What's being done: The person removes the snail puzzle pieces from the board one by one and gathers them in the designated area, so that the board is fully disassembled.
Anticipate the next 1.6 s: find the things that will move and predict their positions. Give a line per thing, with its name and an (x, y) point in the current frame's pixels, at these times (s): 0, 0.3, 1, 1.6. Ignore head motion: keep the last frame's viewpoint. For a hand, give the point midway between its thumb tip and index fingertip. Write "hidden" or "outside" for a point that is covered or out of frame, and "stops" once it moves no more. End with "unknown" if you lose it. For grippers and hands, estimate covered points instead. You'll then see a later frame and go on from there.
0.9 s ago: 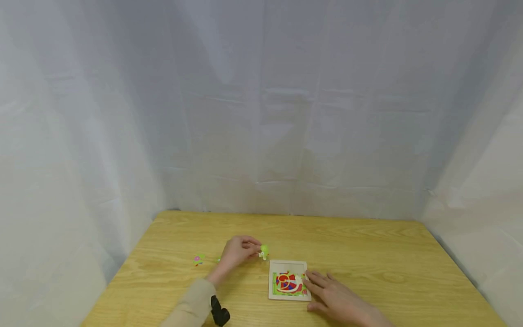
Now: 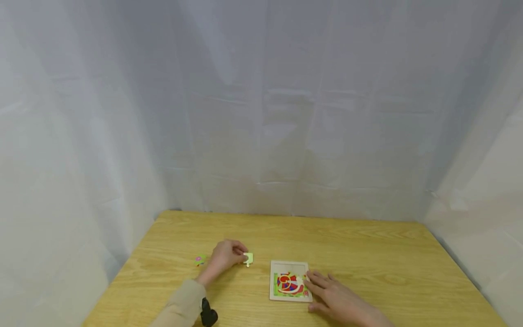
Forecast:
thin wooden toothpick: hidden hidden (243, 248) (259, 257)
left hand: (241, 252) (242, 253) (249, 243) (264, 256)

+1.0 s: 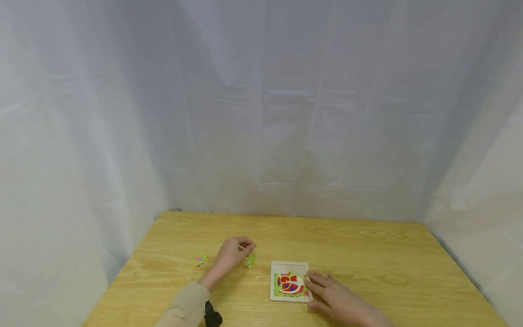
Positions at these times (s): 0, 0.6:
thin wooden toothpick: (243, 248) (259, 258)
left hand: (248, 244) (264, 256)

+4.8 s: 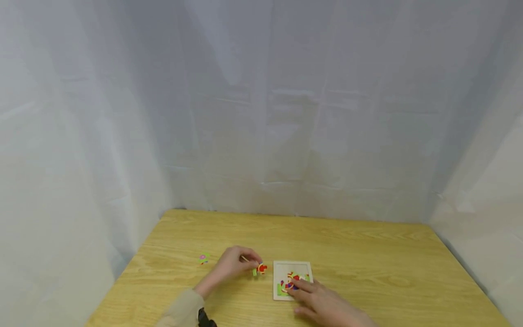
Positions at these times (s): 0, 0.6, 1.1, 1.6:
red and green edge puzzle piece: (260, 270) (237, 263) (215, 265) (198, 275)
thin wooden toothpick: (245, 259) (220, 254) (197, 257) hidden
left hand: (254, 259) (232, 254) (211, 256) (196, 265)

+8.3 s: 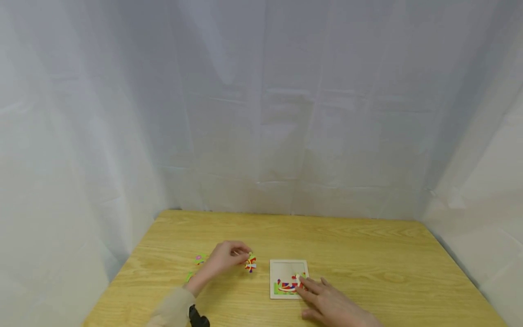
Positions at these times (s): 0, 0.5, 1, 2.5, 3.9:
red, yellow and purple center puzzle piece: (251, 264) (227, 267) (224, 275) stops
thin wooden toothpick: hidden hidden hidden (232, 248) (285, 261)
left hand: (244, 251) (223, 256) (221, 267) (238, 243) (289, 260)

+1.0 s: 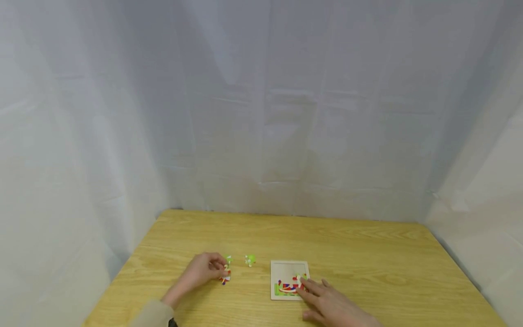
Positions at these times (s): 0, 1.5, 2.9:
thin wooden toothpick: hidden (233, 248) (286, 262)
left hand: (222, 267) (240, 243) (290, 261)

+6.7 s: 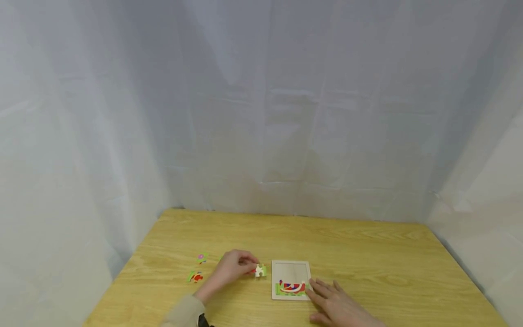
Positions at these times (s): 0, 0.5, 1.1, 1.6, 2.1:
white, green and red edge puzzle piece: (260, 270) (252, 275) stops
thin wooden toothpick: hidden hidden hidden (240, 260) (253, 261)
left hand: (252, 262) (244, 268) (245, 272) (247, 261) (259, 261)

